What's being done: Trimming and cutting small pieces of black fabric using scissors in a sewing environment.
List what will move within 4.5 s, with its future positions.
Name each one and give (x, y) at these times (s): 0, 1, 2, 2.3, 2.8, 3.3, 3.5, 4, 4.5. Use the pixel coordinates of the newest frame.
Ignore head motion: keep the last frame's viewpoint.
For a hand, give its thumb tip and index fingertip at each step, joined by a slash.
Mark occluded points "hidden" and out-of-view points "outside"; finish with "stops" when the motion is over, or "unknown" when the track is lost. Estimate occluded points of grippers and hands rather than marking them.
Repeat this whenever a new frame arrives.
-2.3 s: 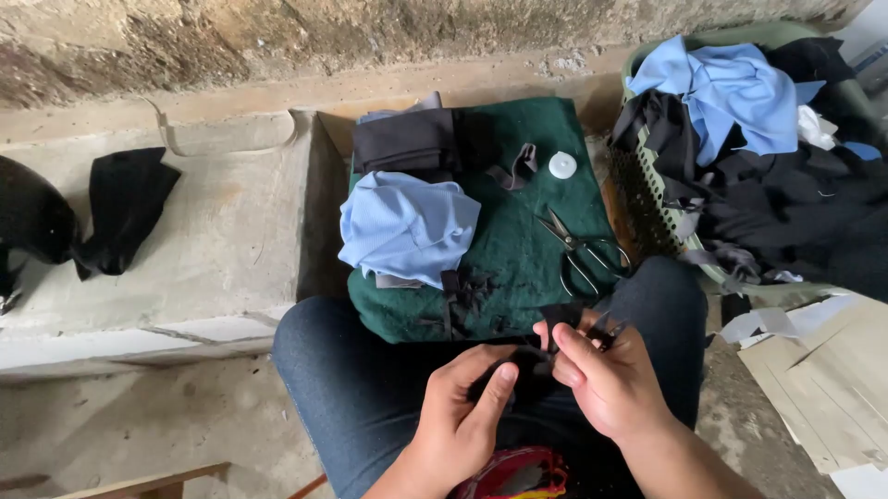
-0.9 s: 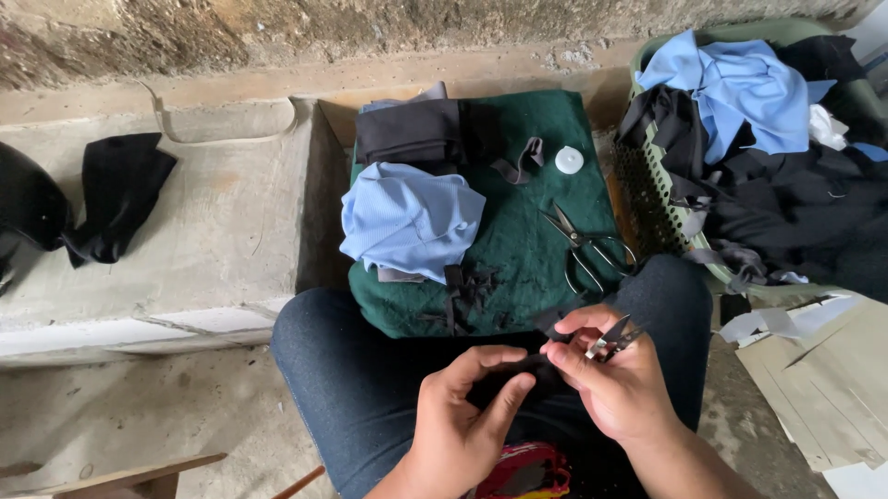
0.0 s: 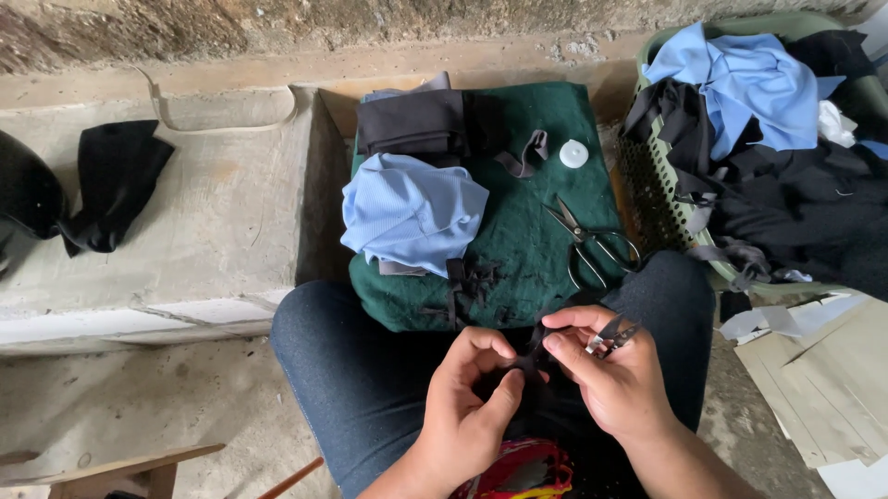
black fabric piece: (530, 360) (511, 366) (522, 395) (520, 396) (519, 397) (519, 399) (521, 400) (510, 377) (526, 375)
small thread snips: (609, 338) (557, 372) (546, 383) (544, 383) (543, 384) (541, 384) (542, 380) (567, 375) hidden
left hand: (517, 370)/(511, 360) (517, 380)/(529, 341) (523, 402)/(540, 361) (522, 403)/(540, 359) (519, 404)/(540, 361) (519, 407)/(538, 363) (519, 409)/(541, 361) (507, 397)/(520, 337) (517, 406)/(525, 349)
right hand: (552, 340)/(545, 323) (576, 388)/(545, 369) (559, 393)/(556, 410) (557, 392)/(551, 405) (554, 391)/(539, 393) (553, 389)/(546, 403) (556, 387)/(551, 403) (570, 384)/(543, 366) (549, 347)/(548, 341)

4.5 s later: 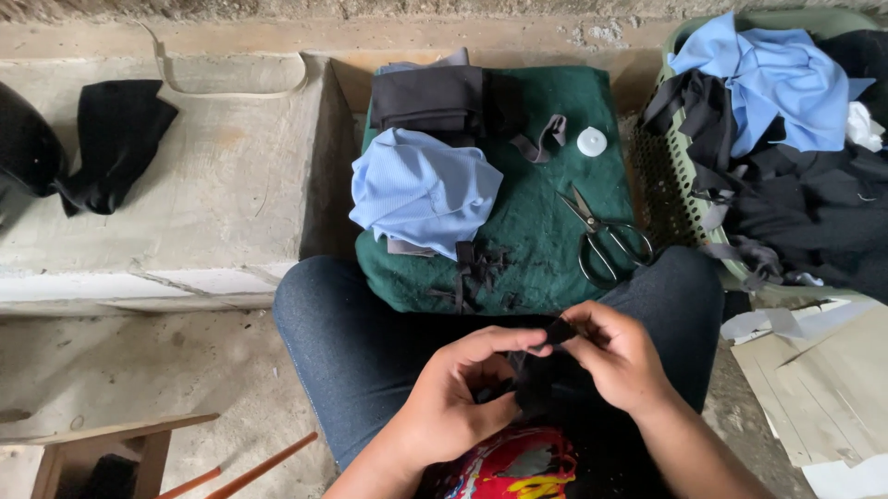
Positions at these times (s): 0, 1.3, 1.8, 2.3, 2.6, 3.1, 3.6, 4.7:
black fabric piece: (537, 365) (321, 414) (333, 432) (343, 410) (384, 394) (415, 341) (440, 342) (511, 312)
small thread snips: hidden hidden hidden hidden (497, 328) (492, 336) (487, 342) (571, 326)
bunch of black fabric scraps: (479, 263) (479, 263) (479, 263) (479, 263) (479, 263) (467, 281) hidden hidden
left hand: (531, 395)/(543, 338) (88, 490)/(132, 475) unknown
right hand: (559, 337)/(558, 331) (525, 360)/(524, 363) (523, 342)/(520, 344) (493, 347)/(500, 349) (491, 329)/(510, 345) (473, 293)/(444, 278) (506, 338)/(507, 343) (518, 333)/(510, 298)

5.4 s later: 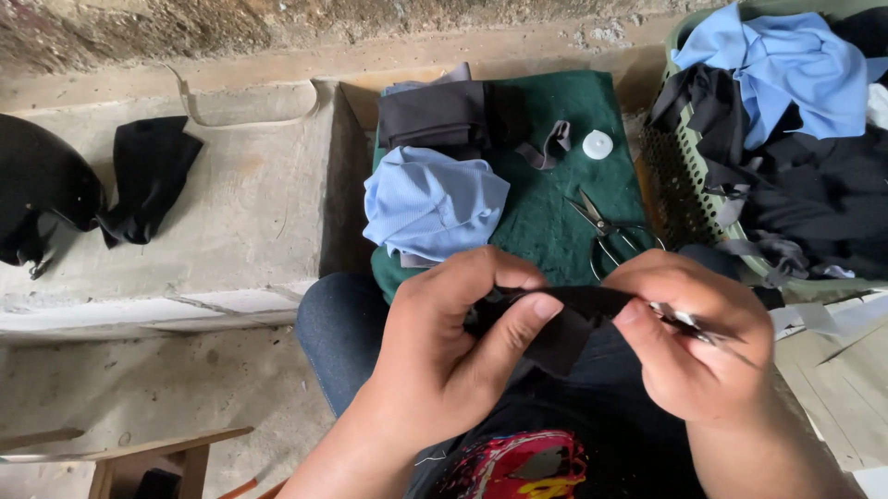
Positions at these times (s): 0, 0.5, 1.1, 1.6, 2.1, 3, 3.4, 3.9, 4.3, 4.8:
black fabric piece: (562, 322) (544, 335) (524, 329) (574, 309) (615, 309) (607, 414) (585, 398) (603, 342) (600, 323) (532, 360)
small thread snips: (687, 326) (684, 317) (657, 306) (754, 291) (834, 349) (832, 434) (738, 385) (735, 316) (785, 284) (628, 333)
left hand: (547, 300)/(537, 298) (537, 290)/(533, 286) (507, 315)/(480, 266) (534, 343)/(514, 288) (549, 345)/(552, 339) (560, 406)/(562, 417) (537, 389)/(550, 388) (562, 436)/(553, 339) (539, 363)/(539, 391) (519, 380)/(526, 371)
right hand: (625, 305)/(611, 298) (605, 296)/(600, 301) (582, 295)/(571, 295) (659, 268)/(660, 260) (706, 308)/(723, 277) (693, 388)/(689, 363) (651, 384)/(644, 378) (658, 309)/(639, 289) (707, 273)/(701, 269) (578, 344)/(561, 350)

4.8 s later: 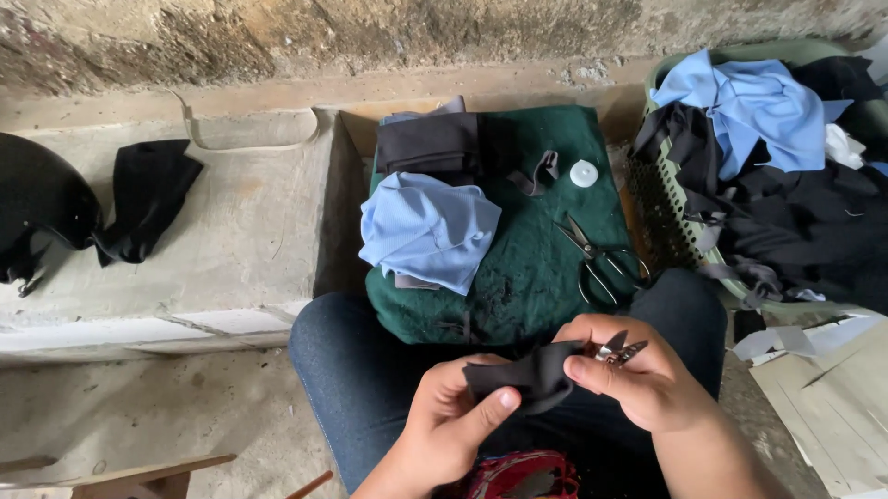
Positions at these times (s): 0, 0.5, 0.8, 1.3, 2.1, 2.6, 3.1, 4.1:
black fabric piece: (527, 377) (514, 361) (516, 358) (493, 384) (497, 360) (508, 369) (515, 383) (507, 373)
small thread snips: (617, 351) (616, 359) (536, 379) (555, 324) (562, 397) (598, 369) (612, 372) (582, 333)
left hand: (515, 395)/(522, 388) (490, 382)/(500, 364) (486, 360)/(495, 338) (447, 372)/(477, 350) (495, 352)/(492, 365) (481, 356)/(501, 358) (477, 376)/(479, 414) (488, 371)/(500, 378)
right hand: (571, 361)/(555, 368) (546, 362)/(567, 358) (494, 381)/(503, 356) (529, 339)/(518, 328) (524, 390)/(540, 336) (552, 365)/(571, 399) (555, 367)/(550, 369) (549, 337)/(535, 325)

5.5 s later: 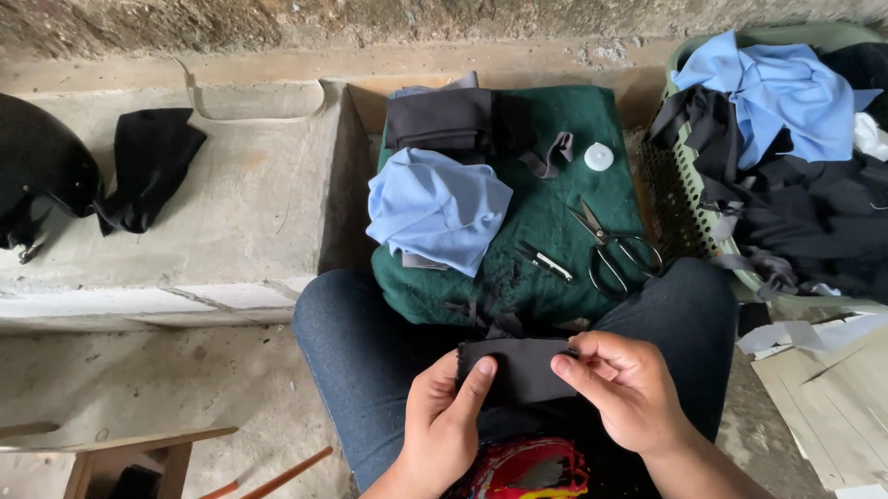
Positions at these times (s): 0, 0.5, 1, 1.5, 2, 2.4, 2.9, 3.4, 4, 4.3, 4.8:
black fabric piece: (520, 369) (522, 361) (527, 374) (523, 375) (529, 371) (517, 360) (517, 345) (516, 339) (516, 343) stops
left hand: (489, 361)/(511, 361) (478, 356)/(490, 362) (489, 368)/(502, 368) (491, 369)/(493, 364) (482, 365)/(479, 358) (469, 360)/(462, 349) (493, 359)/(486, 353) (491, 360)/(507, 360) (512, 369)/(519, 364) stops
right hand: (559, 363)/(562, 379) (564, 361)/(574, 378) (541, 360)/(542, 356) (544, 365)/(546, 358) (543, 378)/(551, 348) (556, 362)/(556, 343) (560, 345)/(564, 340) (555, 343)/(558, 340) (559, 348)/(565, 345) (598, 294)/(572, 289) (609, 273)/(624, 240)

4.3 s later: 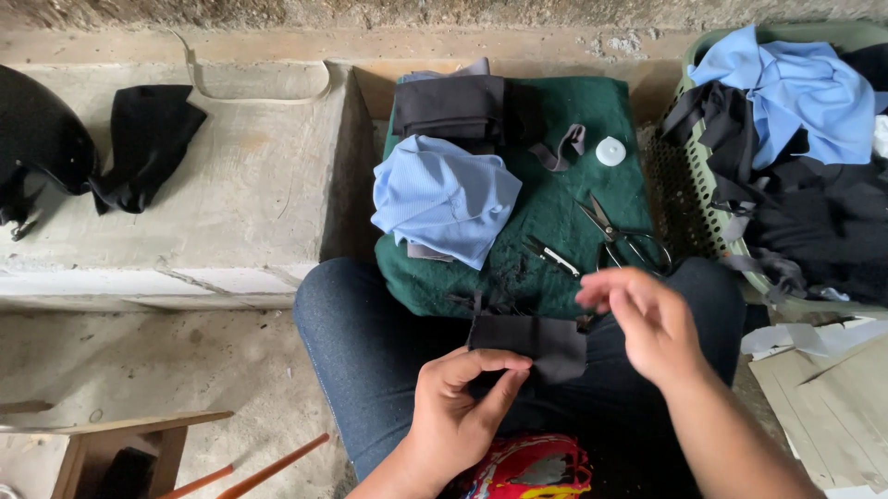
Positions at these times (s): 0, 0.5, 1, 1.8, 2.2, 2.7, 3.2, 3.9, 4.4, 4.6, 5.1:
black fabric piece: (530, 347) (532, 344) (515, 365) (511, 361) (516, 375) (526, 380) (529, 367) (525, 405) (513, 413) (510, 406) (501, 399)
large black-handled scissors: (615, 237) (614, 242) (624, 309) (602, 324) (574, 338) (577, 344) (580, 325) (576, 320) (576, 335) (569, 334) (551, 326)
left hand: (524, 369)/(527, 366) (523, 368)/(527, 365) (498, 380)/(500, 383) (497, 379)/(497, 384) (511, 403)/(517, 406) (516, 371)/(506, 371) (511, 357)/(504, 371) (502, 356)/(495, 354) (481, 367)/(481, 402) (477, 354)/(487, 380) (480, 354)/(485, 382)
right hand: (610, 292)/(583, 286) (617, 270)/(634, 237) (637, 331)/(608, 287) (613, 394)/(569, 304) (538, 381)/(538, 330) (542, 373)/(542, 330) (545, 357)/(543, 311) (536, 354)/(535, 310) (535, 365)/(536, 319) (530, 366)/(532, 321) (514, 357)/(517, 314)

